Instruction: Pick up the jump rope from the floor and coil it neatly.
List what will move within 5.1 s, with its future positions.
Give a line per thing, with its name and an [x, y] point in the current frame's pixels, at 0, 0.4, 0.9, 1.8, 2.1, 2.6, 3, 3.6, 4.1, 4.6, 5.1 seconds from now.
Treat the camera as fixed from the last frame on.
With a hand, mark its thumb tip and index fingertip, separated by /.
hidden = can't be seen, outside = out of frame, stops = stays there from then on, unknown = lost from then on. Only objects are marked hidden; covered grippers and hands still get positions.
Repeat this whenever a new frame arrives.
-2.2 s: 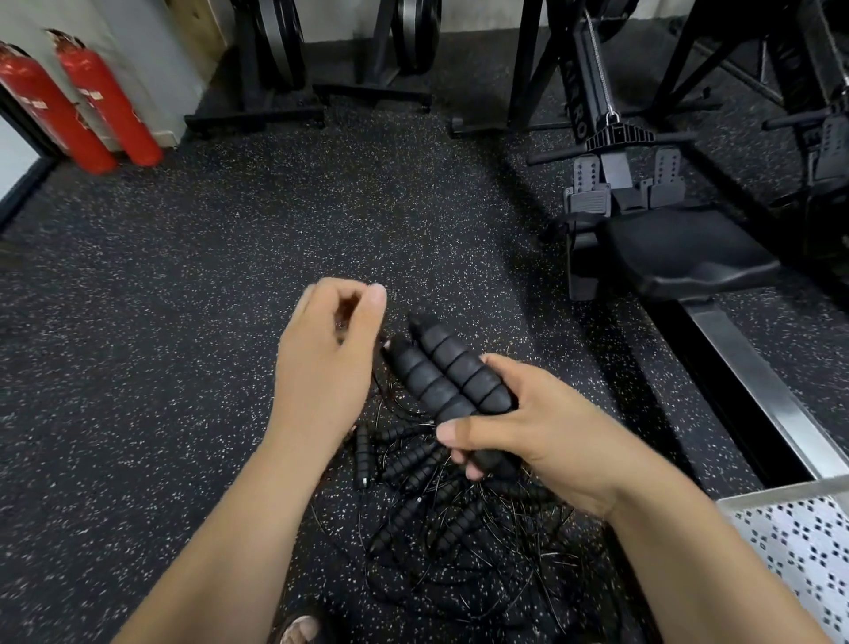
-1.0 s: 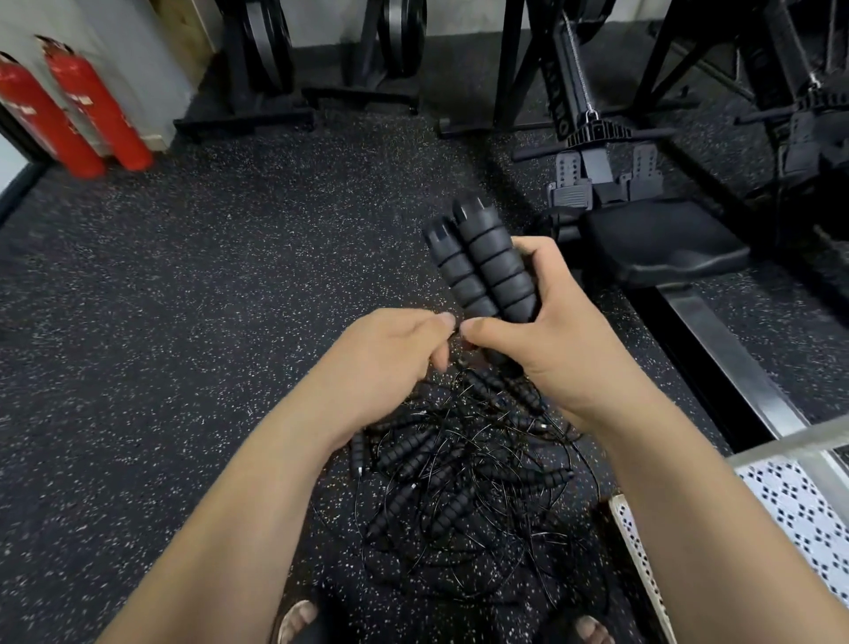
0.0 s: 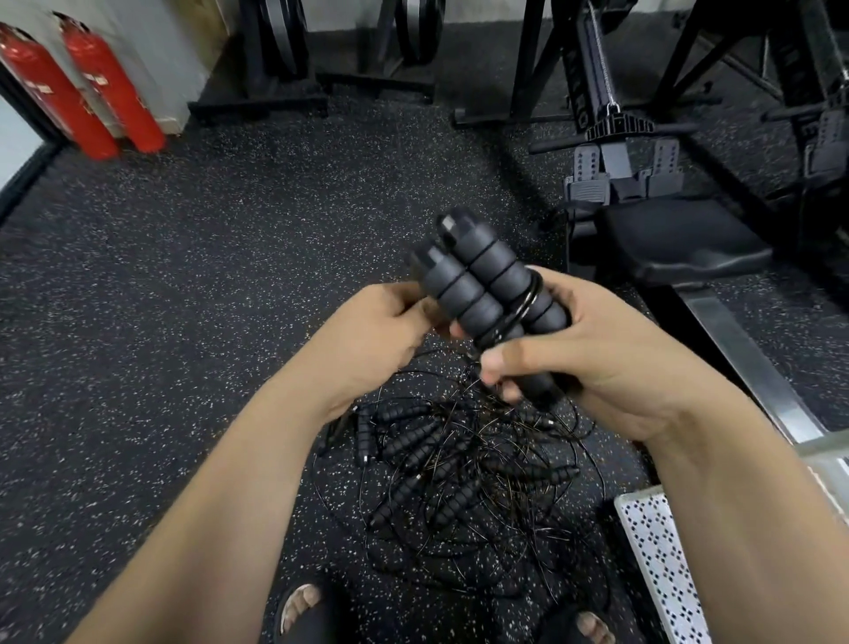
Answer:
black jump rope with foam handles: [497, 303] [507, 312] [457, 399] [491, 348] [447, 428] [488, 270] [502, 300] [428, 413] [460, 274] [487, 310] [431, 370]
left hand: [453, 305]/[448, 338] [468, 326]/[455, 361] [451, 308]/[433, 324] [471, 331]/[445, 359] [473, 327]/[439, 341] [448, 289]/[449, 339] [479, 371]/[475, 396] [443, 316]/[424, 325] [439, 316]/[453, 344] [474, 347]/[462, 374] [435, 299]/[417, 306]
right hand: [484, 378]/[471, 318] [504, 369]/[527, 327] [502, 474]/[458, 407] [486, 400]/[498, 355] [487, 482]/[458, 428] [497, 323]/[467, 289] [500, 335]/[524, 299] [477, 412]/[461, 388] [509, 301]/[502, 278] [512, 323]/[519, 305] [481, 370]/[464, 345]

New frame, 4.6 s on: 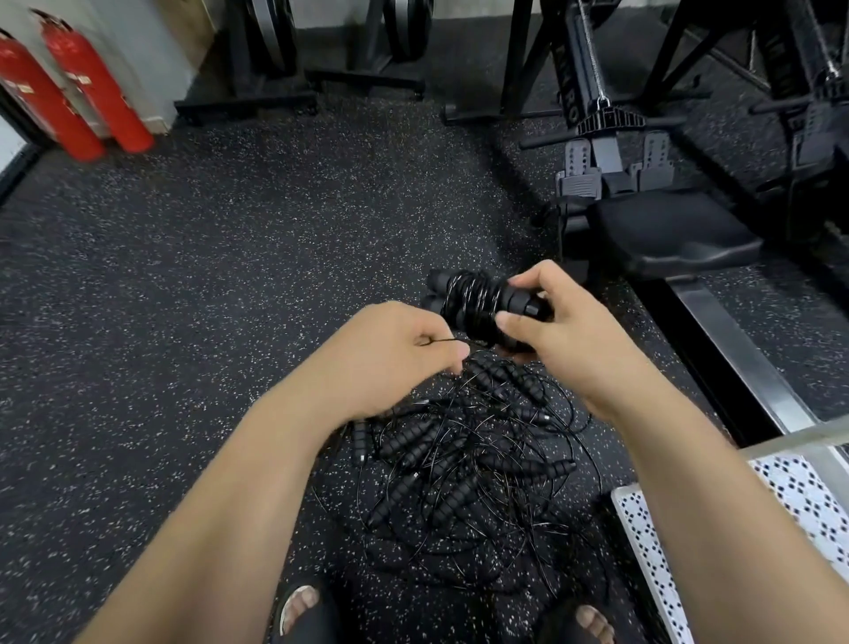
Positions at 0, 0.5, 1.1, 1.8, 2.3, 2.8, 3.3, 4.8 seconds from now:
black jump rope with foam handles: [480, 305] [425, 367] [449, 258] [470, 328] [427, 420] [418, 262] [466, 324] [535, 257]
left hand: [467, 343]/[456, 371] [427, 295]/[409, 303] [416, 305]/[422, 329] [457, 328]/[453, 339] [445, 348]/[433, 347] [418, 289]/[434, 275] [441, 323]/[468, 319] [462, 331]/[460, 299]
right hand: [506, 319]/[512, 299] [475, 366]/[458, 341] [514, 293]/[499, 258] [488, 349]/[498, 319] [491, 410]/[468, 374] [474, 308]/[453, 274] [456, 393]/[446, 307] [486, 287]/[516, 262]

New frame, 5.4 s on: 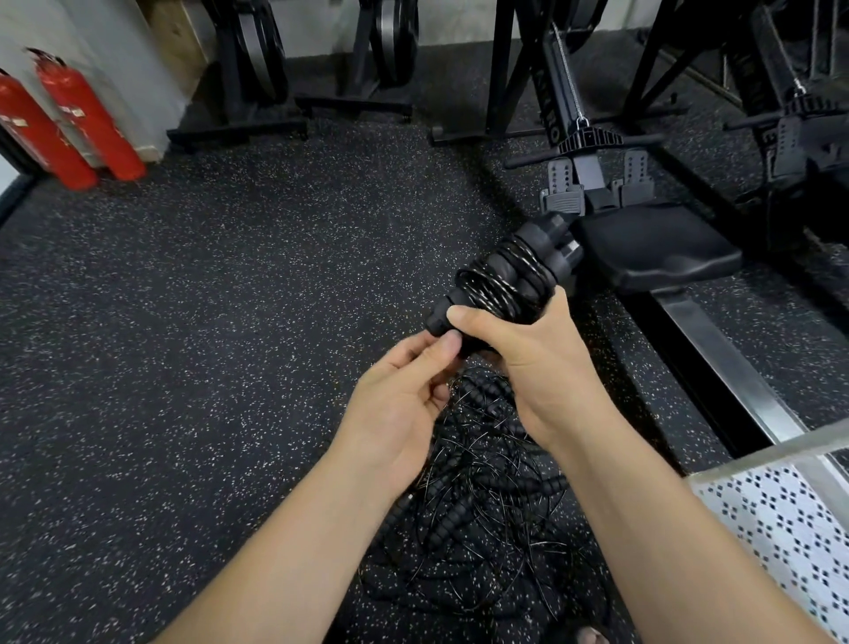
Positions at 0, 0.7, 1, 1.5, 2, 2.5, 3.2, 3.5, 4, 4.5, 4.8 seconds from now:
black jump rope with foam handles: [507, 281] [488, 289] [489, 291] [485, 292] [475, 297] [462, 303] [487, 280] [476, 295] [503, 283] [487, 288] [488, 298]
left hand: [461, 345]/[459, 337] [429, 328]/[426, 323] [431, 330]/[434, 310] [432, 334]/[422, 317] [418, 326]/[416, 313] [409, 335]/[407, 318] [417, 309]/[408, 297] [444, 306]/[415, 273] [439, 328]/[433, 312] [426, 338]/[426, 305] [436, 341]/[432, 315]
right hand: [449, 318]/[494, 286] [492, 278]/[479, 285] [497, 282]/[477, 287] [491, 287]/[474, 286] [474, 294]/[464, 290] [459, 301]/[451, 300] [490, 273]/[482, 270] [477, 287]/[469, 291] [517, 264]/[487, 293] [505, 273]/[462, 295] [503, 282]/[459, 306]

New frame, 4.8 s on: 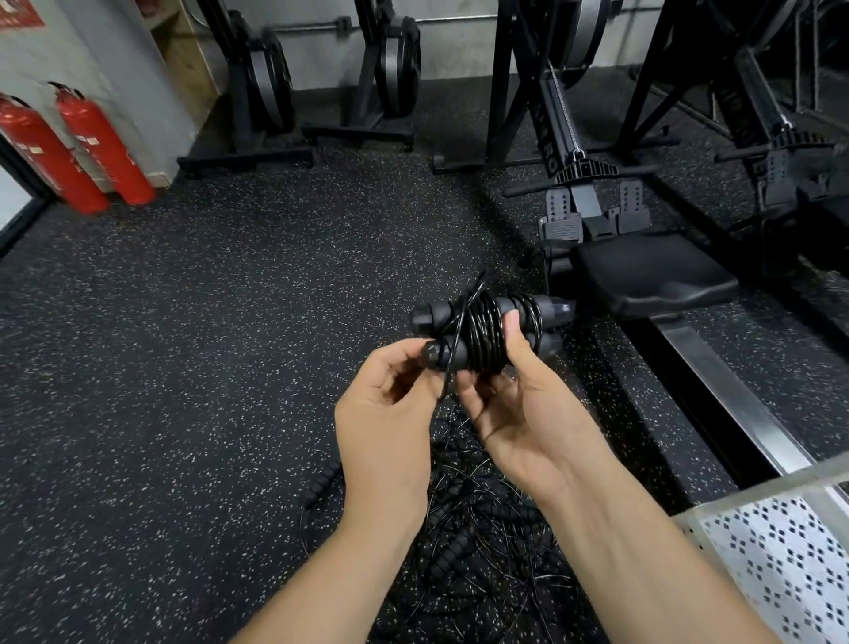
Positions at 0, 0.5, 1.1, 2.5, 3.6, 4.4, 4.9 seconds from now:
black jump rope with foam handles: [491, 331] [478, 332] [492, 336] [433, 338] [430, 324] [431, 330] [433, 357]
left hand: [440, 372]/[437, 347] [428, 368]/[430, 342] [452, 383]/[455, 359] [416, 376]/[415, 365] [352, 330]/[374, 323] [378, 333]/[435, 332] [366, 309]/[418, 325]
right hand: [506, 316]/[463, 337] [490, 316]/[461, 341] [509, 321]/[469, 340] [470, 346]/[454, 346] [454, 360]/[459, 343] [432, 371]/[466, 355] [446, 411]/[456, 338]

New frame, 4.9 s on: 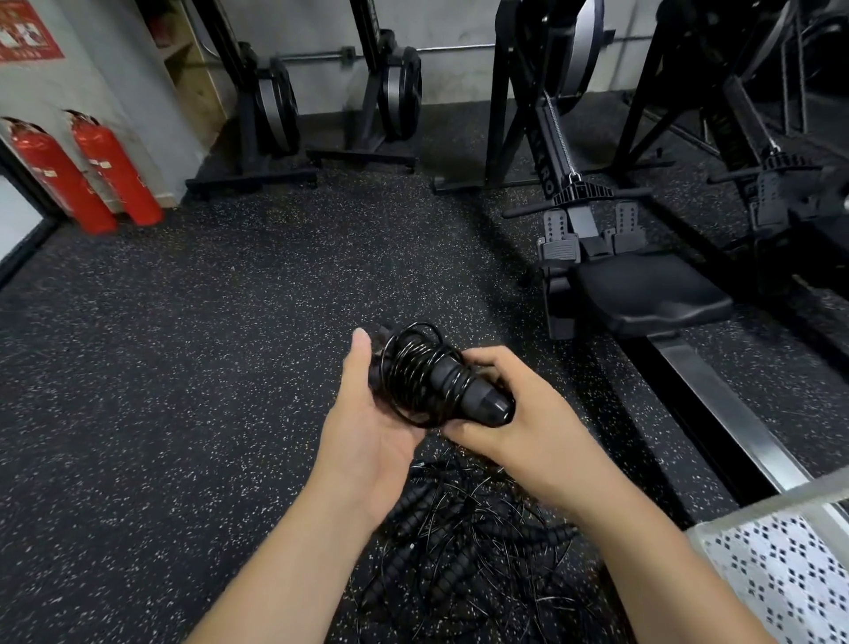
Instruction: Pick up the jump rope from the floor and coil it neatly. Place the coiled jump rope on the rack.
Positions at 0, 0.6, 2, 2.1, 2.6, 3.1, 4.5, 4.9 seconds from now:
black jump rope with foam handles: [435, 378] [723, 499] outside outside outside outside hidden hidden
black jump rope with foam handles: [528, 534] hidden hidden hidden hidden hidden [545, 557] [539, 525]
left hand: [371, 333]/[421, 348] [656, 458]/[661, 464] outside outside outside [566, 522]/[567, 514] [545, 570]/[536, 518] [536, 540]/[533, 509]
right hand: [448, 431]/[457, 361] [802, 566]/[820, 500] outside outside outside [788, 513]/[786, 489] [557, 559]/[561, 546] [552, 527]/[566, 519]

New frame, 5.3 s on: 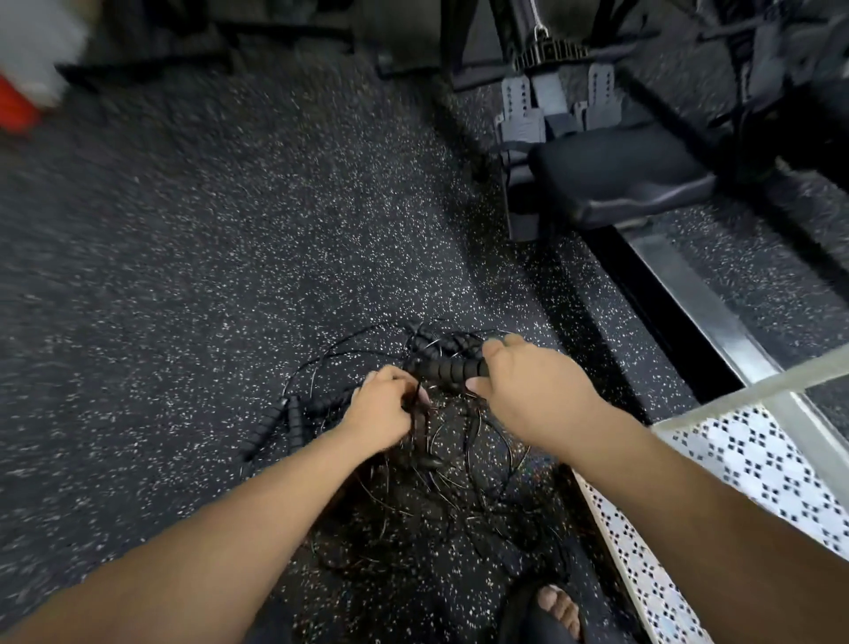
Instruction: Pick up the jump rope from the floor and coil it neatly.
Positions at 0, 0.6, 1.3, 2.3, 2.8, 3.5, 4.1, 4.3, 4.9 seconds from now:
black jump rope with foam handles: [454, 370] [381, 222] [416, 276] [428, 200] [469, 215] [378, 274] [412, 227] [435, 190] [436, 220]
left hand: [415, 417]/[428, 412] [363, 332]/[368, 344] [291, 238]/[319, 249] [363, 359]/[375, 360] [352, 338]/[362, 357] [295, 216]/[325, 238] [360, 346]/[384, 330] [371, 355]/[386, 364] [364, 333]/[365, 356]
right hand: [472, 375]/[494, 361] [373, 218]/[438, 236] [363, 347]/[377, 331] [322, 219]/[339, 239] [372, 210]/[372, 196] [348, 315]/[345, 313] [336, 248]/[348, 261] [336, 206]/[353, 216] [353, 244]/[362, 227]

